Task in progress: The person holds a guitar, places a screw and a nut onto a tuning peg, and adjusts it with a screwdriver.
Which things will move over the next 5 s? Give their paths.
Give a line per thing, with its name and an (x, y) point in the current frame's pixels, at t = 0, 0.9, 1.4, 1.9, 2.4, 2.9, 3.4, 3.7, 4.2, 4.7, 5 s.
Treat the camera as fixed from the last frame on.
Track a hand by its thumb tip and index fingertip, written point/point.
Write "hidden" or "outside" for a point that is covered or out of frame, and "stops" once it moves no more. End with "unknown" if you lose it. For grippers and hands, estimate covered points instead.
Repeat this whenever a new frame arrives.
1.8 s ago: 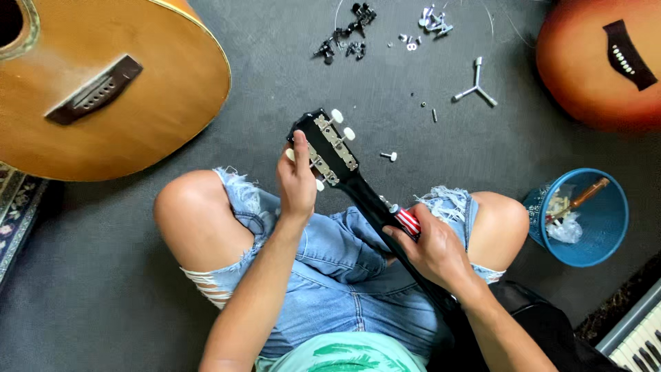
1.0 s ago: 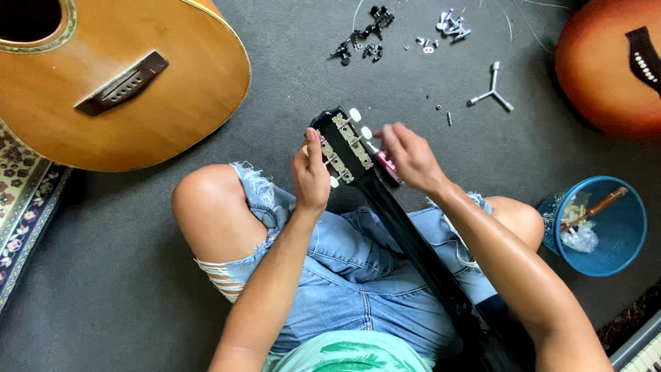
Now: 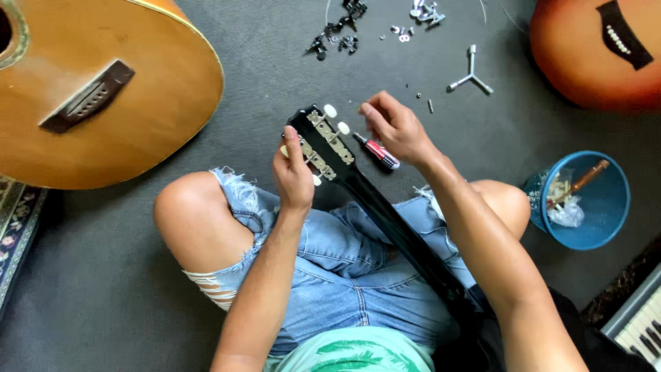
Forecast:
tuning key with white knob: (387, 145) (387, 145) (382, 133) (375, 116) (363, 145) stops
left hand: (291, 136)/(309, 157) (289, 130)/(308, 151) (290, 134)/(309, 148) (337, 130)/(328, 134) (327, 127)/(328, 120) (360, 154)/(340, 126) (359, 159)/(347, 128) (359, 159)/(341, 134) (357, 159)/(342, 134) (351, 161)/(282, 107) (349, 156)/(303, 110)
right hand: (366, 108)/(364, 121) (422, 108)/(422, 100) (386, 145)/(395, 137) (382, 125)/(382, 120) (361, 155)/(361, 139) (361, 149)/(364, 137) (365, 146)/(365, 136) (364, 147)/(366, 135) (364, 149)/(366, 133) (363, 149)/(362, 133) (361, 151)/(360, 136)

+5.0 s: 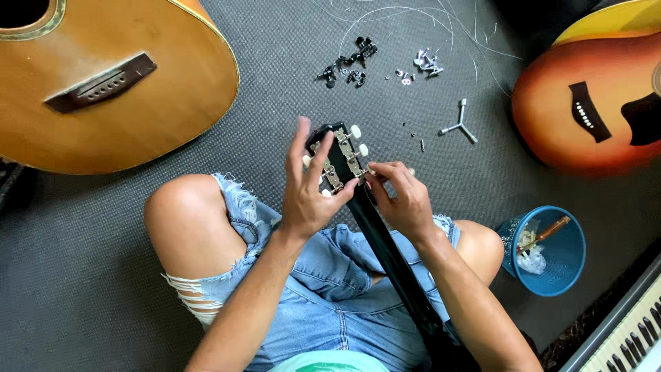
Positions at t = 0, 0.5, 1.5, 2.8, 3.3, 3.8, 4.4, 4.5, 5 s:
left hand: (357, 179)/(326, 130) (357, 177)/(349, 150) (355, 176)/(351, 147) (357, 174)/(356, 153) (357, 173)/(352, 151) (358, 173)/(352, 148) (358, 173)/(349, 146) (359, 172)/(349, 147) (361, 180)/(332, 130)
right hand: (368, 176)/(370, 163) (368, 176)/(366, 170) (372, 169)/(372, 156) (368, 169)/(368, 157) (368, 165)/(367, 158) (368, 163)/(367, 166) (373, 156)/(364, 166) (372, 158)/(366, 165) (360, 161)/(349, 170)

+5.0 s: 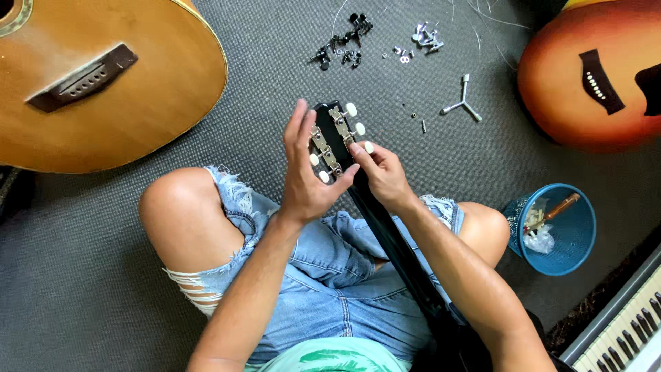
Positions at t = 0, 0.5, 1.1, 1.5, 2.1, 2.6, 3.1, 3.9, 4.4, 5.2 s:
small metal tuner post: (423, 126) (423, 126) (423, 126) (423, 126) (423, 126) (423, 126) (423, 126) (427, 122) (431, 107) (439, 110)
left hand: (355, 165)/(321, 113) (301, 135)/(313, 158) (314, 150)/(323, 177) (334, 157)/(324, 183) (332, 151)/(333, 184) (355, 138)/(342, 146) (361, 159)/(345, 145) (361, 161)/(337, 151) (354, 166)/(334, 147) (351, 166)/(334, 147)
right hand: (356, 145)/(345, 155) (352, 143)/(343, 154) (351, 143)/(343, 154) (353, 143)/(345, 153) (354, 142)/(347, 152) (360, 142)/(351, 154) (365, 150)/(363, 140) (425, 129)/(431, 127) (430, 113)/(428, 109) (435, 118)/(434, 104)

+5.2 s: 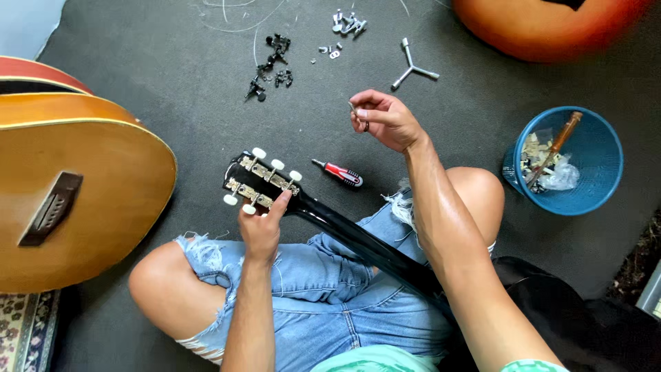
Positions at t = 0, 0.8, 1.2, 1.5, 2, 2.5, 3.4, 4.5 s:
left hand: (293, 194)/(272, 182) (280, 180)/(277, 182) stops
right hand: (358, 113)/(353, 99) (309, 185)/(304, 180) (304, 182)/(301, 178) (303, 181)/(301, 178) (305, 182)/(299, 178) (305, 181)/(299, 177) (300, 182)/(297, 177) (299, 181)/(292, 172)

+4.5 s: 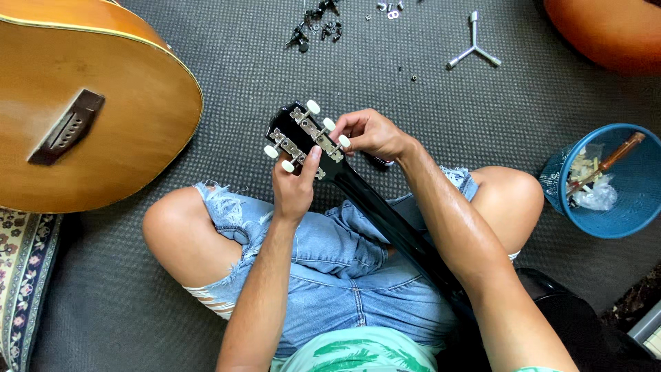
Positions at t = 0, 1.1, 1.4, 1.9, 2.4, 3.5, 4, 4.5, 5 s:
left hand: (322, 144)/(317, 140) (323, 145)/(317, 143) (325, 144)/(320, 143) (325, 144)/(320, 144) (322, 153)/(321, 165) (319, 146)/(320, 171) (320, 143)/(324, 150) (321, 147)/(324, 156) (320, 145)/(326, 156)
right hand: (337, 150)/(331, 138) (338, 148)/(331, 136) (337, 147)/(330, 135) (337, 145)/(330, 135) (342, 140)/(333, 132) (357, 157)/(355, 157) (344, 162)/(344, 171) (344, 161)/(344, 175) (345, 156)/(344, 178)

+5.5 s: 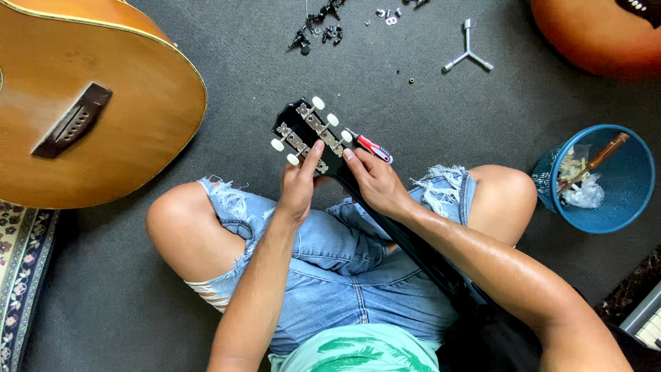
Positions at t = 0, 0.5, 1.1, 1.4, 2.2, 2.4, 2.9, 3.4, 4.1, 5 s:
left hand: (322, 141)/(329, 151) (321, 138)/(329, 151) (323, 141)/(330, 155) (325, 140)/(332, 153) (297, 147)/(329, 141) (276, 156)/(324, 142) (330, 159)/(328, 141) (335, 165)/(327, 144) stops
right hand: (348, 153)/(348, 175) (349, 153)/(350, 174) (349, 154)/(349, 174) (345, 153)/(346, 177) (339, 157)/(343, 174) (343, 156)/(345, 172) (338, 165)/(341, 179) stops

